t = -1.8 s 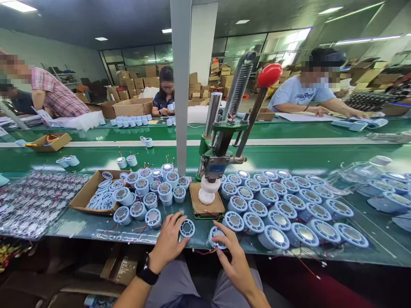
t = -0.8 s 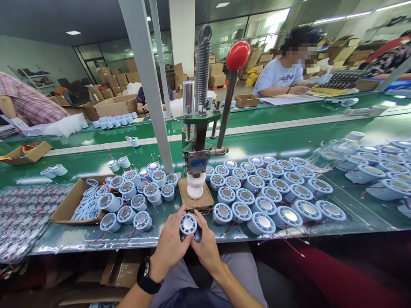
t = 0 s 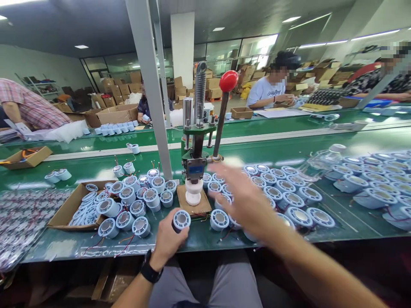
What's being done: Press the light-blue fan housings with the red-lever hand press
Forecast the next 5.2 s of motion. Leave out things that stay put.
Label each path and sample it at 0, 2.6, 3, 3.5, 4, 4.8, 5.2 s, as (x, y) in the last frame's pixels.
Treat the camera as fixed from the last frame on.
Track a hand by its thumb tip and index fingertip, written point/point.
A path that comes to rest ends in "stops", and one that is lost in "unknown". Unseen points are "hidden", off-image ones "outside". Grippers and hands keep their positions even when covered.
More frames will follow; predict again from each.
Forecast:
red-knobbed press lever: (229, 81) (229, 81) (229, 81) (229, 81) (229, 81) (229, 81) (221, 79)
light-blue fan housing: (181, 222) (344, 217) (332, 214) stops
light-blue fan housing: (141, 227) (141, 227) (141, 227) (189, 239) (183, 233) (181, 236) (183, 195)
light-blue plastic ring: (181, 219) (348, 214) (335, 212) stops
light-blue plastic ring: hidden hidden (155, 233) (161, 230) (183, 232) (181, 233) (182, 192)
right hand: (212, 189)/(204, 168) (333, 207)/(358, 206) (199, 220)/(196, 206) (187, 244)/(183, 230) (184, 240)/(185, 220) (192, 243)/(180, 219) (230, 61)/(219, 74)

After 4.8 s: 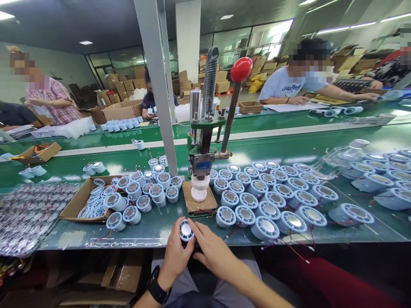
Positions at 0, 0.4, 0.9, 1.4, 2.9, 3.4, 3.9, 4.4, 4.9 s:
red-knobbed press lever: (241, 69) (232, 69) (303, 160) (260, 75) (240, 71) stops
light-blue fan housing: (186, 232) (189, 192) (198, 188) (198, 193) (343, 215) stops
light-blue fan housing: hidden hidden hidden hidden hidden hidden hidden (197, 231) (189, 227)
light-blue plastic ring: (186, 229) (188, 188) (193, 189) (197, 189) (347, 214) stops
light-blue plastic ring: hidden hidden hidden hidden (158, 229) (178, 225) (177, 224) (175, 224) (189, 225)
left hand: (189, 237)/(185, 218) (197, 197)/(192, 183) (206, 196)/(196, 177) (198, 208)/(189, 188) (156, 230)/(158, 224) (178, 232)/(178, 215) (178, 232)/(177, 213) (174, 232)/(177, 215) (185, 234)/(184, 210)
right hand: (198, 240)/(186, 215) (244, 48)/(230, 64) (278, 161)/(256, 160) (256, 96)/(263, 65) (330, 198)/(341, 193) unknown

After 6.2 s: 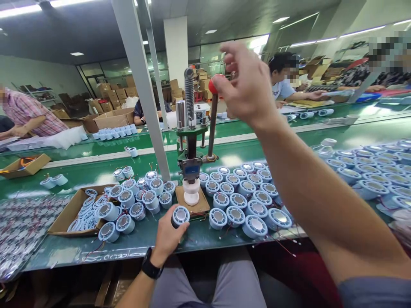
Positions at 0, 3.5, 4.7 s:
light-blue fan housing: (180, 217) (316, 203) (316, 203)
light-blue plastic ring: (180, 215) (319, 202) (319, 202)
light-blue plastic ring: hidden (175, 231) (189, 227)
left hand: (185, 222)/(180, 206) (174, 238)/(173, 218) (188, 234)/(190, 214)

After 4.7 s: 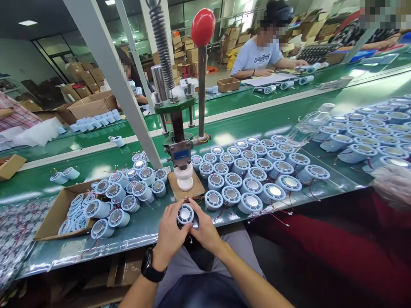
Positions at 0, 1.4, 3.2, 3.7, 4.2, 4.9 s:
red-knobbed press lever: (203, 27) (276, 217) (200, 36) stops
light-blue fan housing: (186, 216) (187, 178) (304, 175) (304, 175) hidden hidden
light-blue fan housing: hidden hidden hidden hidden (217, 129) (185, 218)
light-blue plastic ring: (186, 213) hidden (306, 173) (306, 173) hidden hidden
light-blue plastic ring: hidden hidden (139, 229) (168, 219) (168, 219) (160, 220)
left hand: (184, 221)/(184, 201) (190, 187)/(181, 168) (130, 225)/(133, 219) (154, 222)/(163, 208) (166, 226)/(169, 208) (162, 224)/(153, 206)
right hand: (190, 225)/(185, 199) (251, 211)/(226, 191) (303, 170)/(320, 171) unknown

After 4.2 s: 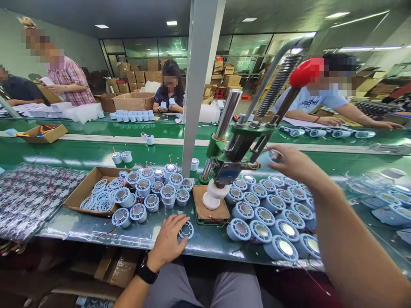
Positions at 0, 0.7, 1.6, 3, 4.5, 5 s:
red-knobbed press lever: (307, 73) (307, 73) (307, 73) (298, 278) (310, 67) (310, 67)
light-blue fan housing: (271, 157) (207, 235) (198, 232) (213, 196) (394, 254) (371, 245)
light-blue plastic ring: (186, 229) (179, 227) (198, 229) hidden (396, 251) (373, 244)
left hand: (182, 236)/(189, 218) (180, 232)/(176, 210) (199, 237)/(192, 214) (219, 204)/(211, 182) unknown
right hand: (267, 157)/(268, 154) (209, 243)/(203, 225) (200, 238)/(204, 217) (311, 293)/(321, 300) (383, 247)/(409, 245) (244, 166)/(245, 159)

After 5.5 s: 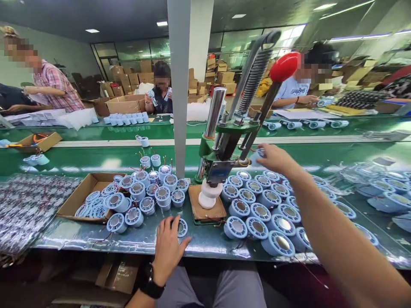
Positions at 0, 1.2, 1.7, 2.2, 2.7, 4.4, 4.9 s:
red-knobbed press lever: (285, 67) (285, 67) (285, 67) (265, 66) (289, 278) (279, 67) (279, 67)
light-blue fan housing: (258, 156) (191, 232) (190, 231) (202, 191) (204, 194) (361, 235) hidden
light-blue plastic ring: (180, 228) (191, 230) (190, 229) (203, 187) hidden (365, 232) hidden
left hand: (182, 234)/(179, 217) (192, 244)/(193, 218) (196, 241)/(194, 221) (214, 199)/(210, 184) (213, 205)/(205, 181) (154, 225)/(161, 223) unknown
right hand: (254, 154)/(253, 153) (194, 241)/(201, 217) (213, 237)/(204, 208) (268, 43)/(247, 72) (299, 283)/(307, 295) (356, 215)/(361, 206) unknown

